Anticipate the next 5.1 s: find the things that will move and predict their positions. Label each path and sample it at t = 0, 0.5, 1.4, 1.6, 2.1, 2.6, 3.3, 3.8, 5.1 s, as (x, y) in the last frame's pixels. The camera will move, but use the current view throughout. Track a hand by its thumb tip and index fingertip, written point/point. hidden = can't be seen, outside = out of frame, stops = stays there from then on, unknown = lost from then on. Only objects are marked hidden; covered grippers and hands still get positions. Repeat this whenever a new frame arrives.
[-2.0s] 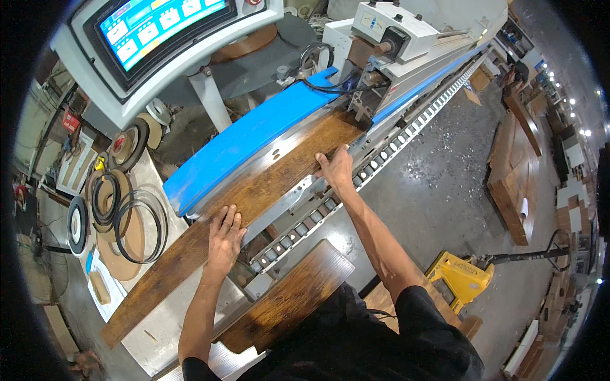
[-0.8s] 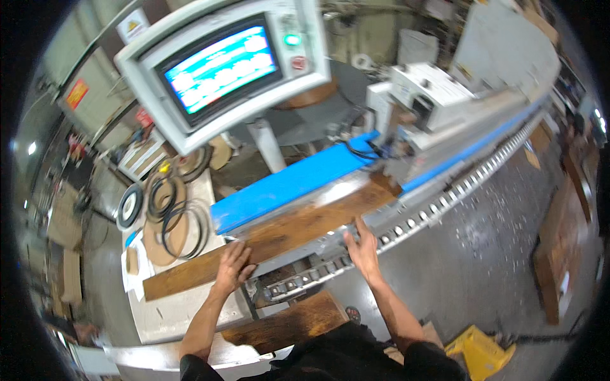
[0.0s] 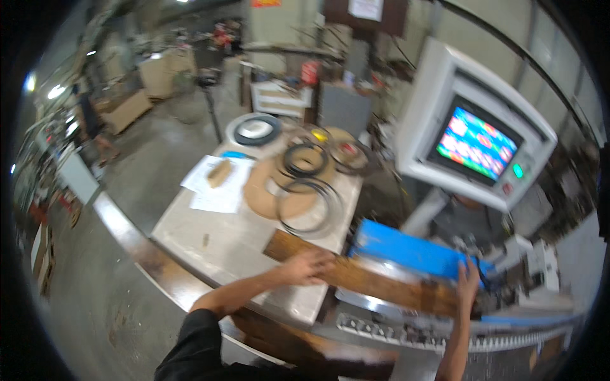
long brown wood-grain plank: (400, 291) (389, 293) (432, 299) (469, 298) (468, 300) hidden hidden hidden hidden
long brown wood-grain plank: (191, 293) (191, 293) (191, 293) (191, 293) (262, 335) (238, 323) (271, 289) (343, 276) (383, 277)
left hand: (322, 284)/(335, 266) (358, 301)/(367, 285) (404, 313)/(415, 302) (387, 310)/(402, 299) (199, 316)/(216, 275) (169, 300)/(192, 276) (205, 267)/(231, 252) (262, 268)/(291, 251) (388, 306)/(401, 296)
right hand: (460, 262)/(466, 256) (431, 226)/(436, 229) (423, 229)/(427, 224) (421, 224)/(426, 221) (432, 252)/(437, 239) (298, 367)/(312, 336) (358, 334)/(373, 301) (399, 310)/(407, 290) (444, 263)/(445, 255)

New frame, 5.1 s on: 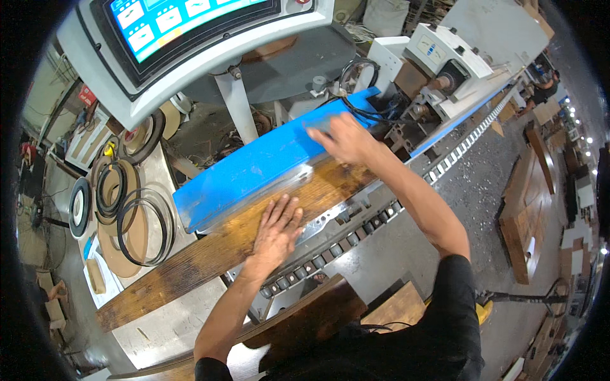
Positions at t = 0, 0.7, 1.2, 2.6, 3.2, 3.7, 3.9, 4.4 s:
long brown wood-grain plank: (246, 233) (301, 200) (325, 185) (343, 180) (349, 174) (389, 170) (389, 170) hidden
long brown wood-grain plank: (267, 338) (267, 338) (267, 338) (267, 338) (267, 338) (242, 334) (232, 333) (226, 330)
left hand: (299, 231)/(300, 211) (287, 246)/(282, 223) (305, 232)/(306, 206) (313, 226)/(314, 203) (359, 199)/(366, 184) (210, 355)/(186, 326) outside/(174, 356) outside/(170, 367)
right hand: (312, 140)/(308, 129) (268, 109)/(264, 104) (263, 115)/(258, 109) (265, 112)/(261, 108) (298, 102)/(294, 89) (308, 341)/(283, 305) (301, 346)/(271, 318) (304, 339)/(266, 326)

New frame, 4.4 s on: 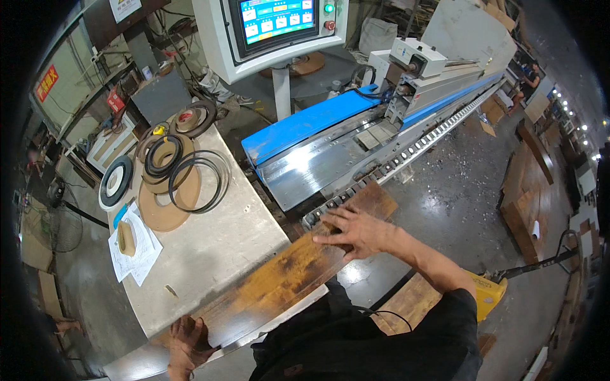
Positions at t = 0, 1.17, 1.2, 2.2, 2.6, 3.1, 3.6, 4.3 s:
long brown wood-grain plank: (259, 295) (265, 197) (266, 194) (313, 163) (328, 152) (336, 146) (350, 139) (355, 133)
left hand: (212, 351)/(200, 321) (281, 214)/(280, 194) (281, 212)/(281, 192) (353, 171)/(352, 153) (339, 181)/(336, 160) (328, 187)/(328, 163) (362, 163)/(359, 147) (323, 188)/(322, 169)
right hand: (346, 260)/(314, 240) (344, 175)/(327, 158) (344, 175)/(327, 158) (315, 97)/(316, 90) (303, 105)/(298, 101) (299, 108)/(294, 104) stops

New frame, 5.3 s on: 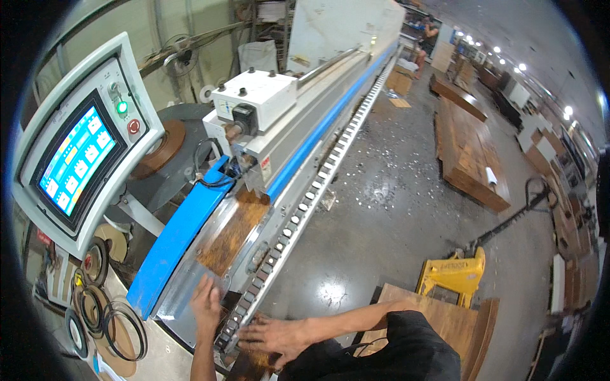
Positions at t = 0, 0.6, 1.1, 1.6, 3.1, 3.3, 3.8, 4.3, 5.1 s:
long brown wood-grain plank: (253, 367) outside outside (177, 336) (194, 294) (196, 287) (185, 303) (184, 324) (203, 270)
left hand: (218, 289)/(211, 279) outside outside outside/(151, 355) (218, 300)/(203, 281) (228, 284)/(215, 264) (207, 323)/(192, 304) (236, 285)/(213, 270) (219, 309)/(202, 290)
right hand: (276, 363)/(238, 340) (278, 368)/(238, 365) (251, 330)/(212, 327) (233, 283)/(209, 270) (268, 235)/(245, 220) (250, 262)/(235, 247) (195, 215)/(193, 208) (183, 204)/(177, 199) (178, 203)/(172, 202)

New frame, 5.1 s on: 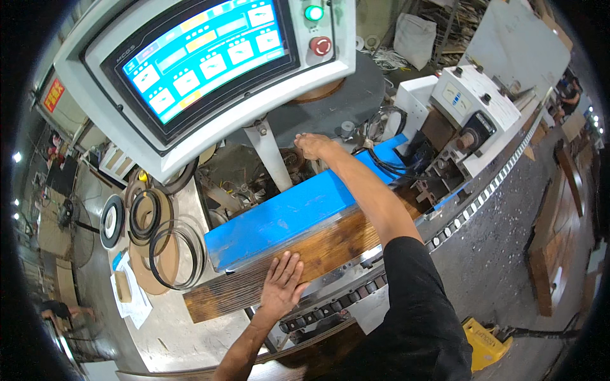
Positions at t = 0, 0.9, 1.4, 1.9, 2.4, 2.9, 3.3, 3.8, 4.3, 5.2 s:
long brown wood-grain plank: (319, 250) (356, 236) (394, 220) (401, 225) hidden hidden hidden hidden hidden hidden
long brown wood-grain plank: (276, 367) (276, 367) (284, 354) (256, 351) (241, 347) (230, 291) (225, 287) (240, 281) (273, 269) (242, 291)
left hand: (304, 287)/(301, 264) (320, 273)/(321, 253) (365, 241)/(364, 222) (245, 380)/(228, 349) outside/(192, 368) (206, 334)/(203, 304) (217, 317)/(214, 291) (268, 296)/(266, 279) (313, 279)/(317, 261) (295, 292)/(291, 271)
right hand: (304, 148)/(297, 143) (300, 142)/(297, 140) (328, 371)/(305, 348) (323, 364)/(295, 349) (327, 347)/(294, 335) (340, 269)/(323, 249) (347, 260)/(332, 238) (347, 257)/(330, 236) (389, 238)/(373, 216) (314, 152)/(316, 136)

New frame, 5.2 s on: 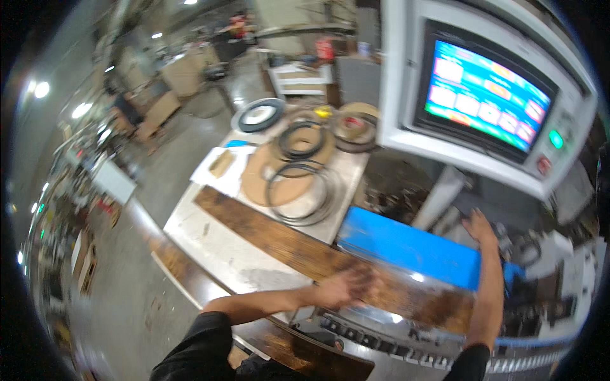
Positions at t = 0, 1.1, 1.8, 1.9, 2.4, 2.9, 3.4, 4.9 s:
long brown wood-grain plank: (329, 265) (435, 306) (442, 305) (446, 307) (459, 313) (477, 330) (486, 338) hidden
long brown wood-grain plank: (243, 324) (243, 324) (243, 324) (243, 324) (243, 324) (278, 310) (280, 293) (338, 249)
left hand: (363, 305)/(382, 290) (364, 304)/(382, 289) (349, 297)/(368, 284) (359, 302)/(379, 289) (416, 322)/(439, 310) (431, 329)/(444, 318) (221, 316)/(243, 290) (277, 254)/(301, 247)
right hand: (465, 224)/(475, 213) (456, 215)/(454, 208) (459, 216)/(457, 209) (457, 216)/(454, 207) (477, 215)/(478, 209) (312, 377)/(331, 354) (305, 363)/(314, 333) (419, 316)/(436, 296)

